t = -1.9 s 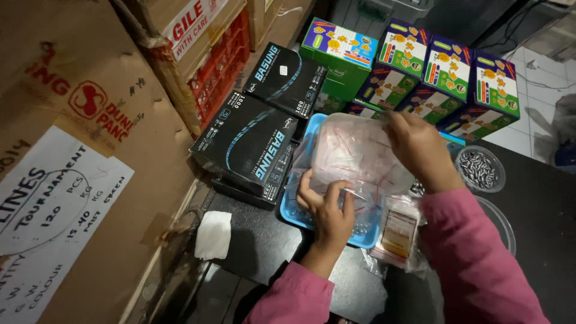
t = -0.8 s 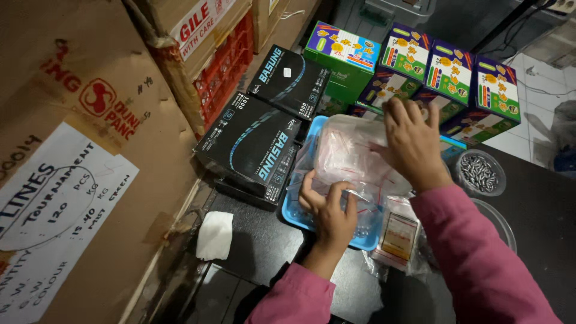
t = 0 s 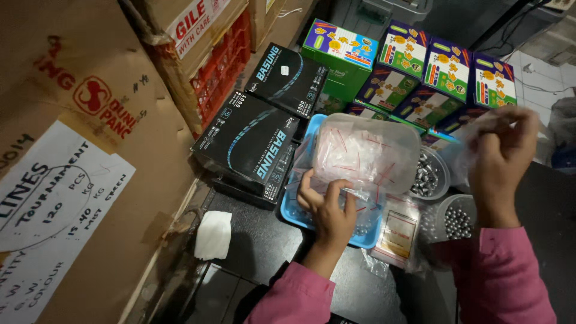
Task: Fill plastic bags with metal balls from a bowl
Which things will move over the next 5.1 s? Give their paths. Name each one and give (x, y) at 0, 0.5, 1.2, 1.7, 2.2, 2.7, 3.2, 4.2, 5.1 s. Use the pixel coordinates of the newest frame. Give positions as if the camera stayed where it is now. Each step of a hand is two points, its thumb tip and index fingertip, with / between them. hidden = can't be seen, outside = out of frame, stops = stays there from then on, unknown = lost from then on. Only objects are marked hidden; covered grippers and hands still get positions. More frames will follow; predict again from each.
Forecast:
small clear zip bag: hidden hidden hidden hidden hidden hidden hidden (359, 144) (385, 151)
left hand: (345, 194)/(346, 186) (350, 198)/(345, 198) (348, 200)/(346, 199) (348, 203)/(347, 197) (350, 199)/(346, 198) (351, 200)/(345, 198) (350, 199)/(345, 198) (349, 194)/(349, 193) (351, 194)/(347, 191)
right hand: (486, 140)/(497, 119) (375, 183)/(381, 188) (377, 154)/(380, 140) (420, 138)/(420, 133) (364, 182)/(362, 182) (354, 168)/(344, 161) (358, 169)/(365, 149) (376, 157)/(366, 147) (379, 154)/(391, 147)

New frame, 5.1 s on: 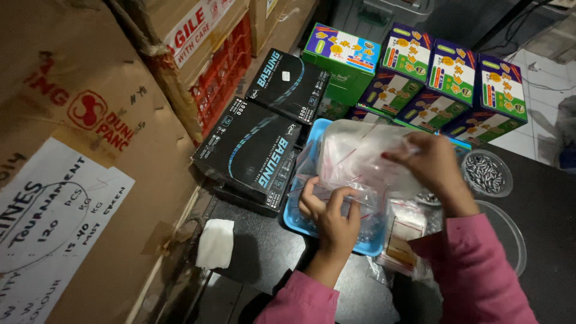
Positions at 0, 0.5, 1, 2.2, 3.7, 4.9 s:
clear rectangular plastic tub: (371, 157) (372, 160) (371, 159) (368, 143) (377, 141) (370, 151)
small clear zip bag: (389, 155) (412, 153) (430, 136) (409, 137) (397, 208) (484, 306)
left hand: (355, 199)/(352, 196) (352, 199)/(353, 194) (350, 197)/(354, 193) (365, 196)/(348, 171) (405, 163)/(399, 160) (473, 319)/(486, 304)
right hand: (383, 157)/(396, 150) (409, 158)/(407, 132) (422, 144)/(417, 135) (395, 146)/(393, 129) (388, 222)/(401, 207) (504, 297)/(495, 296)

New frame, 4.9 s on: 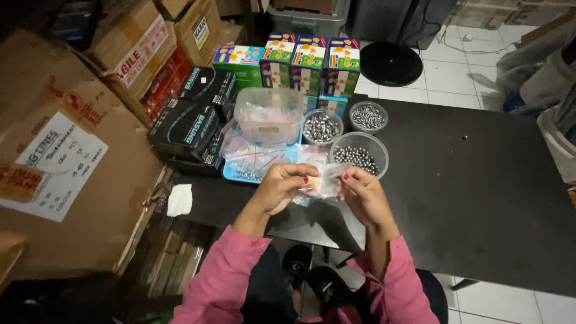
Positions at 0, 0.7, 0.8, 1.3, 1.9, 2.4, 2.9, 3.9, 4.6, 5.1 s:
small clear zip bag: (326, 180) (335, 208) (334, 210) (330, 218) (327, 217) (314, 182) (321, 187) (329, 187) (334, 190) (339, 194)
handful of metal balls: hidden hidden hidden hidden hidden hidden hidden (375, 157) (358, 163) (366, 162)
left hand: (308, 182)/(316, 173) (336, 209)/(332, 204) (333, 211)/(332, 208) (328, 225)/(326, 210) (338, 226)/(333, 203) (300, 169)/(329, 171) (312, 170)/(332, 176) (315, 167)/(336, 174) (327, 171)/(342, 178) (329, 171)/(355, 182)
right hand: (345, 176)/(343, 178) (335, 216)/(336, 212) (332, 219)/(335, 214) (338, 218)/(342, 218) (340, 215)/(334, 208) (340, 161)/(347, 166) (338, 163)/(348, 172) (368, 144)/(363, 142) (343, 166)/(343, 166) (352, 159)/(349, 159)

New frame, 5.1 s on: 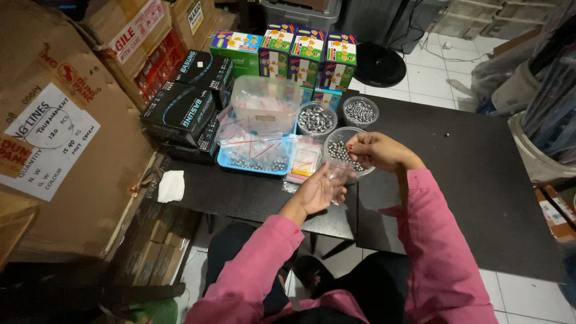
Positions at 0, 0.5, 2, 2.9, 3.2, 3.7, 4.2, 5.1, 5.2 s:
handful of metal balls: (362, 151) (367, 160) (369, 156) (367, 156) (336, 202) (333, 203) stops
right hand: (348, 149)/(345, 149) (354, 160)/(348, 160) (356, 151)/(354, 153) (353, 152)/(353, 153) (344, 161)/(347, 168) (355, 155)/(350, 154) (347, 162)/(348, 161) (346, 157)/(339, 147) (352, 141)/(347, 139)

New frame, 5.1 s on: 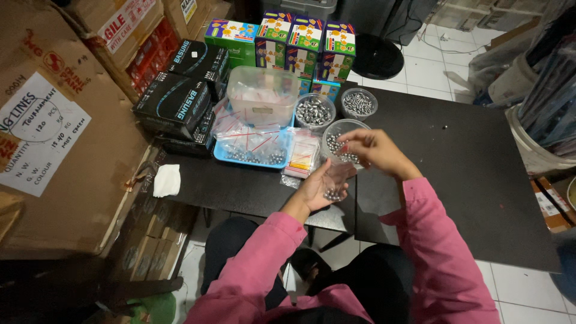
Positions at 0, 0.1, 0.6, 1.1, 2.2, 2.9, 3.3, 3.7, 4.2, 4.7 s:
small clear zip bag: (337, 181) (335, 180) (330, 176) (330, 169) (337, 171) (341, 165) (341, 165) (342, 165) (334, 170) (268, 148)
handful of metal balls: (332, 194) (330, 193) (325, 189) (326, 178) hidden (337, 180) (340, 181) (341, 180) (302, 167) (272, 158)
left hand: (329, 156)/(349, 165) (327, 156)/(348, 162) (326, 157)/(339, 164) (332, 157)/(334, 156) (344, 167)/(340, 155) (350, 195)/(351, 174) (348, 192)/(346, 172) (347, 183)/(346, 171) (340, 176)/(344, 171) (269, 139)/(269, 137)
right hand: (345, 150)/(338, 140) (351, 133)/(346, 131) (333, 168)/(332, 161) (339, 161)/(340, 159) (342, 162)/(344, 161) (352, 150)/(351, 146) (353, 146)/(353, 145) (353, 146)/(353, 145) (338, 168)/(340, 163) (339, 153)/(339, 155)

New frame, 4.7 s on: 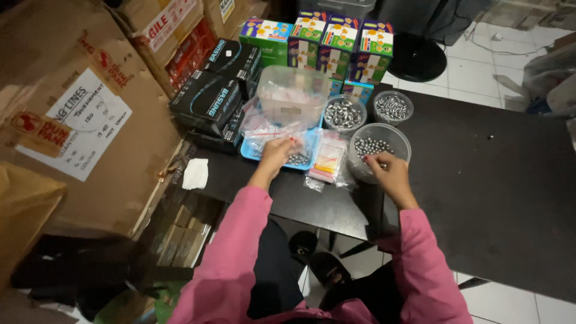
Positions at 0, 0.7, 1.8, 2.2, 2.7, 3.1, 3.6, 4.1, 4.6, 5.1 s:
small clear zip bag: (293, 148) (289, 145) (286, 140) stops
small clear zip bag: hidden hidden hidden (326, 151) (324, 146) (324, 162) (346, 178) (363, 191) (364, 193) (357, 186)
left hand: (295, 140)/(294, 138) (289, 150)/(272, 132) (313, 150)/(310, 148) (304, 150)/(300, 145) (306, 150)/(302, 148) (323, 160)/(322, 155) (349, 180)/(352, 171) (364, 192)/(365, 183) (363, 195)/(367, 185) (353, 193)/(353, 190)
right hand: (365, 158)/(366, 161) (327, 175)/(324, 166) (316, 171)/(318, 164) (321, 156)/(329, 148) (324, 153)/(331, 135) (322, 159)/(323, 153) (347, 177)/(351, 168) (367, 184)/(364, 181) (362, 188)/(365, 185) (363, 190)/(364, 189)

